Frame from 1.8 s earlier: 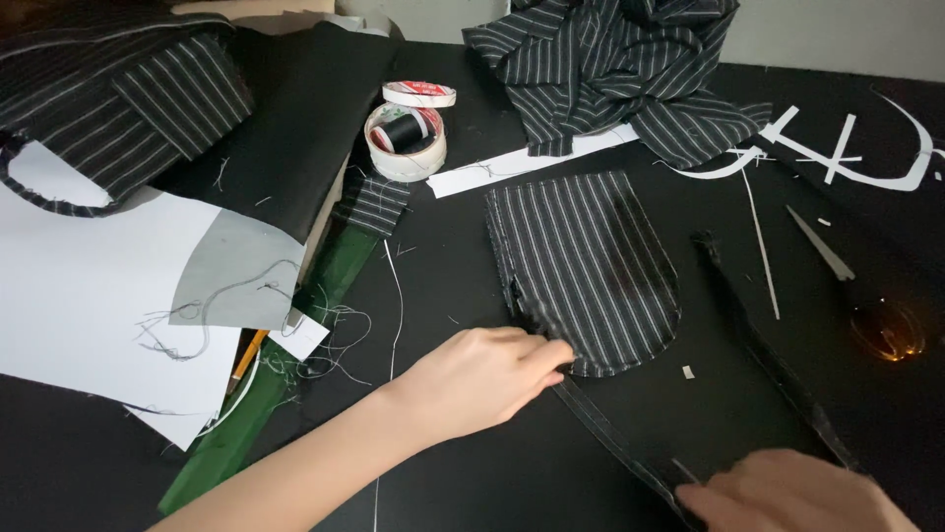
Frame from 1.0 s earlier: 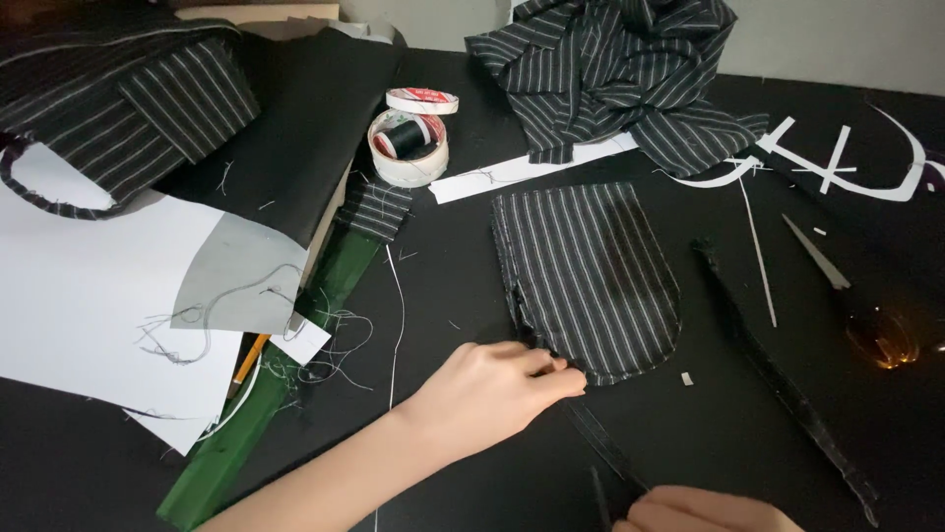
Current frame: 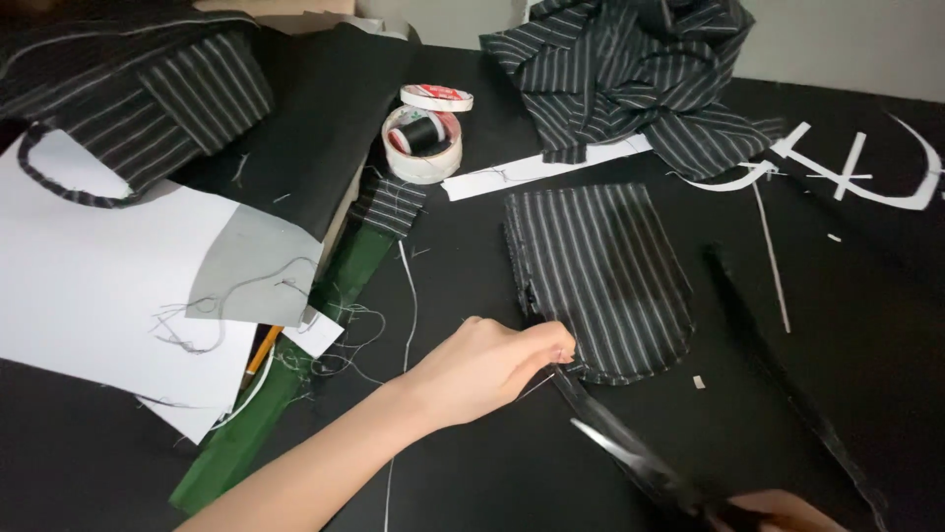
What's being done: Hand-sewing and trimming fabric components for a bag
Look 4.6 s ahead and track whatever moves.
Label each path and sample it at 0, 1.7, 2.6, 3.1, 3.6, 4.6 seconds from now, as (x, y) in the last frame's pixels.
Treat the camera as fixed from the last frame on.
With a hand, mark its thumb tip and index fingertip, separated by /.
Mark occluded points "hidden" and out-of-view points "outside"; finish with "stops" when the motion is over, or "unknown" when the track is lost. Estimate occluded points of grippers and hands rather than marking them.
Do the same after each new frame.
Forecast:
scissors with amber handles: (664, 480) (887, 312) stops
sewing needle: (537, 384) (536, 377) (583, 303) (571, 307) (582, 332) (568, 332)
left hand: (550, 352)/(559, 353) (555, 343)/(568, 350) (596, 282)/(621, 297) (575, 281)/(601, 293) (576, 337)/(586, 326) (556, 316)/(561, 313)
right hand: (744, 518)/(726, 500) (888, 370)/(879, 367) (567, 351)/(563, 322) (575, 362)/(546, 357) (583, 348)/(572, 361) (574, 352)/(564, 348)

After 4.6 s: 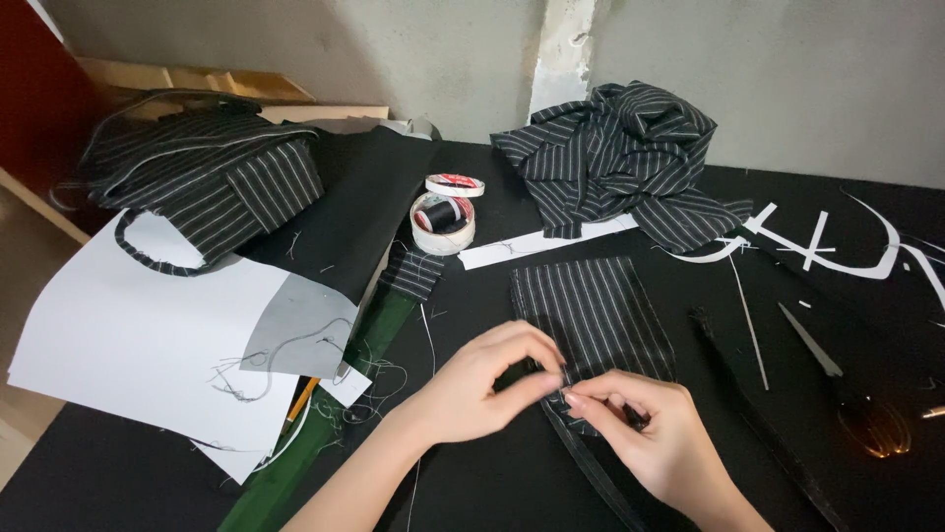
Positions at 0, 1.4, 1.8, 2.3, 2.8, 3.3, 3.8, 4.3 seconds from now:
spool of black thread: (439, 216) (439, 216) (439, 216) (453, 211) (469, 212) (467, 206) (460, 205) (458, 204)
sewing needle: (565, 390) (566, 408) (597, 368) (636, 329) stops
left hand: (553, 375)/(557, 373) (484, 303)/(493, 309) (341, 274)/(333, 277) (444, 206)/(447, 212) (461, 216)/(468, 219) (463, 209)/(460, 196) (447, 224)/(450, 212) (451, 203)/(445, 212)
right hand: (571, 408)/(563, 404) (578, 411)/(572, 429) (611, 375)/(598, 388) (649, 336)/(640, 333) (639, 336)/(628, 335) stops

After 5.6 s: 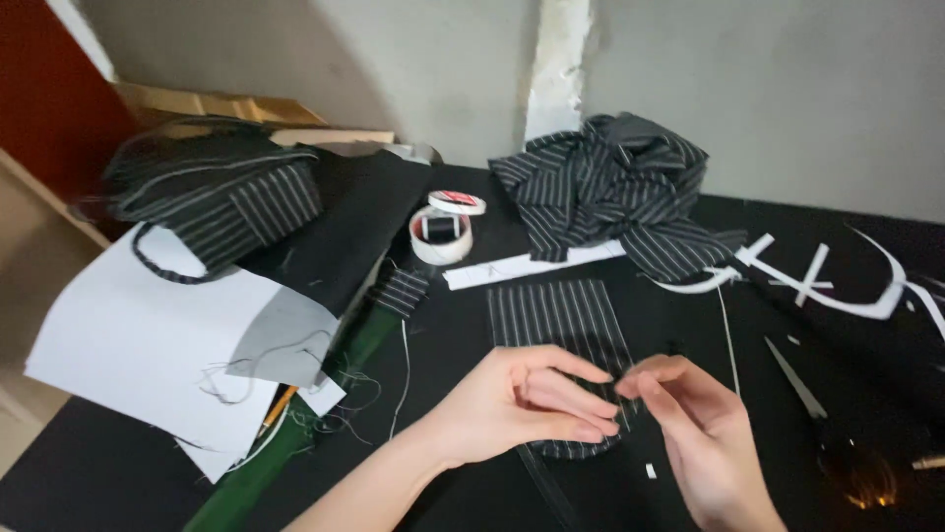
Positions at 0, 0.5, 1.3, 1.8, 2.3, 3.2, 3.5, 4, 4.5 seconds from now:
sewing needle: (625, 377) hidden hidden hidden hidden (633, 442) (605, 456) hidden hidden
left hand: (586, 429)/(610, 380) (589, 481)/(606, 444) (462, 278)/(459, 283) (531, 387)/(536, 383) (672, 449)/(683, 458) (602, 453)/(618, 446) (586, 451)/(605, 433) (590, 463)/(608, 435) (592, 466)/(606, 444)
right hand: (647, 382)/(636, 389) (635, 423)/(619, 435) (652, 386)/(626, 396) (656, 376)/(644, 400) (705, 367)/(692, 374) (640, 438)/(637, 440) (609, 465)/(609, 466) (609, 470)/(603, 487) (607, 467)/(617, 505)

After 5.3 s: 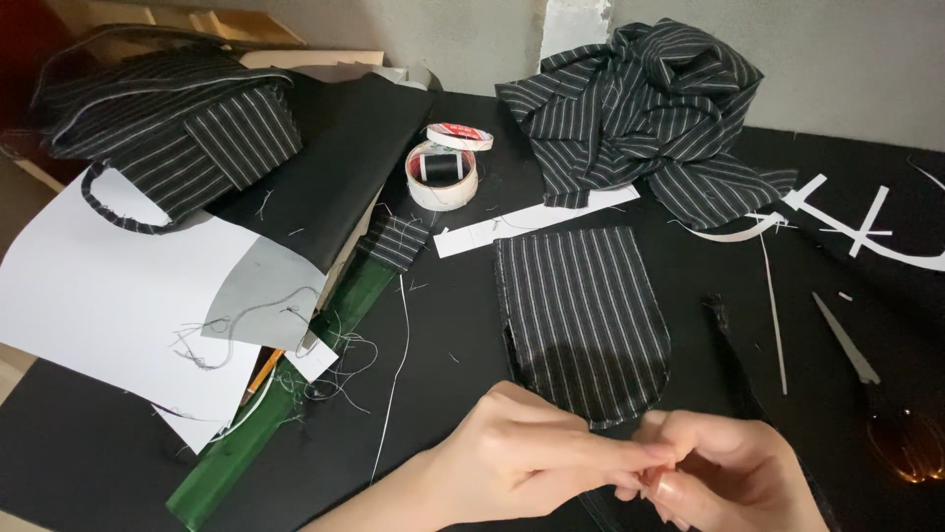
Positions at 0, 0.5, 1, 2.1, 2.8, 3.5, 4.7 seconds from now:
sewing needle: hidden hidden hidden hidden hidden (590, 437) (642, 447)
left hand: (629, 467)/(656, 442) (627, 466)/(656, 447) (628, 464)/(657, 446) (632, 467)/(643, 454) (637, 440)/(638, 441) (563, 358)/(583, 372) (617, 447)/(620, 435)
right hand: (652, 473)/(660, 504) (659, 476)/(657, 503) (658, 486)/(657, 508) (634, 470)/(647, 488) (630, 449)/(660, 453) (591, 439)/(620, 452) (650, 453)/(648, 463)

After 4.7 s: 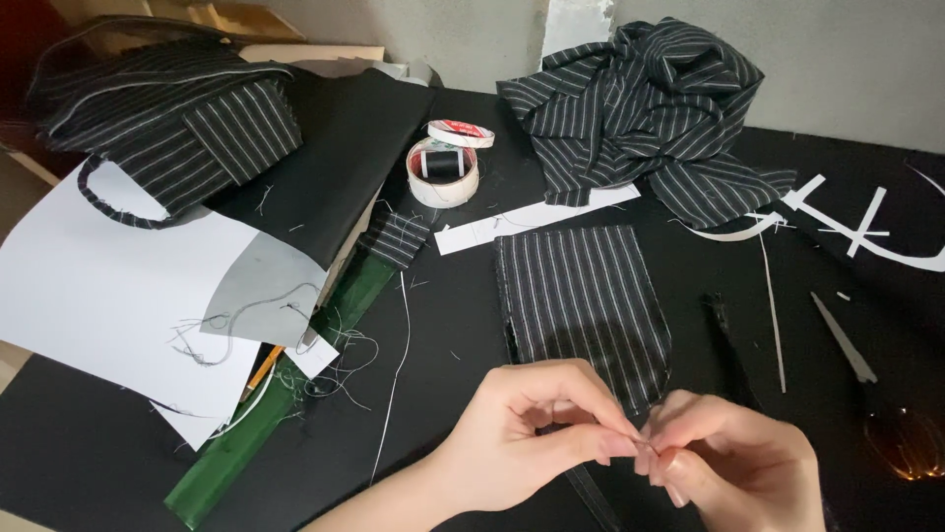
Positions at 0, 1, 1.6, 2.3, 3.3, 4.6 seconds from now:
sewing needle: (647, 446) (652, 461) (652, 462) (651, 454) (642, 437) (625, 424)
left hand: (623, 446)/(626, 434) (633, 453)/(636, 444) (634, 454)/(638, 445) (633, 455)/(639, 441) (631, 432)/(631, 429) (613, 404)/(623, 397)
right hand: (655, 452)/(652, 462) (655, 459)/(654, 479) (657, 457)/(653, 484) (653, 453)/(654, 474) (642, 438)/(637, 454) (632, 436)/(621, 437)

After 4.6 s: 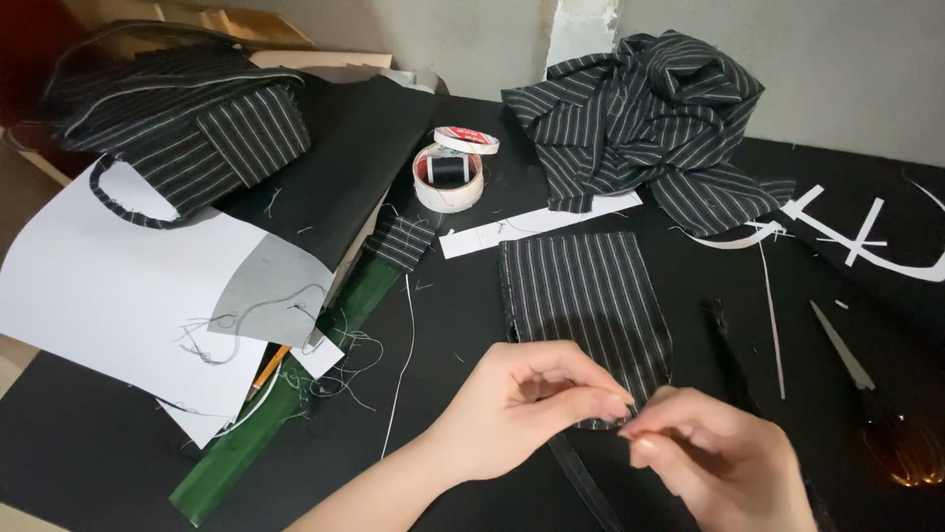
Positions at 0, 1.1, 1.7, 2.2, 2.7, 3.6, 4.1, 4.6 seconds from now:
scissors with amber handles: (876, 402) (876, 402) (876, 402) (876, 402) (876, 402) (548, 224) (617, 218) (815, 347)
sewing needle: (626, 427) (593, 439) hidden hidden hidden hidden hidden hidden
left hand: (615, 406)/(624, 400) (472, 310)/(489, 321) (460, 215)/(473, 235) (463, 192)/(472, 201) (450, 204)/(458, 217) (447, 238)/(459, 237) (454, 232)/(465, 236) (552, 404)/(546, 419)
right hand: (632, 440)/(622, 440) (603, 452)/(596, 465) outside unknown

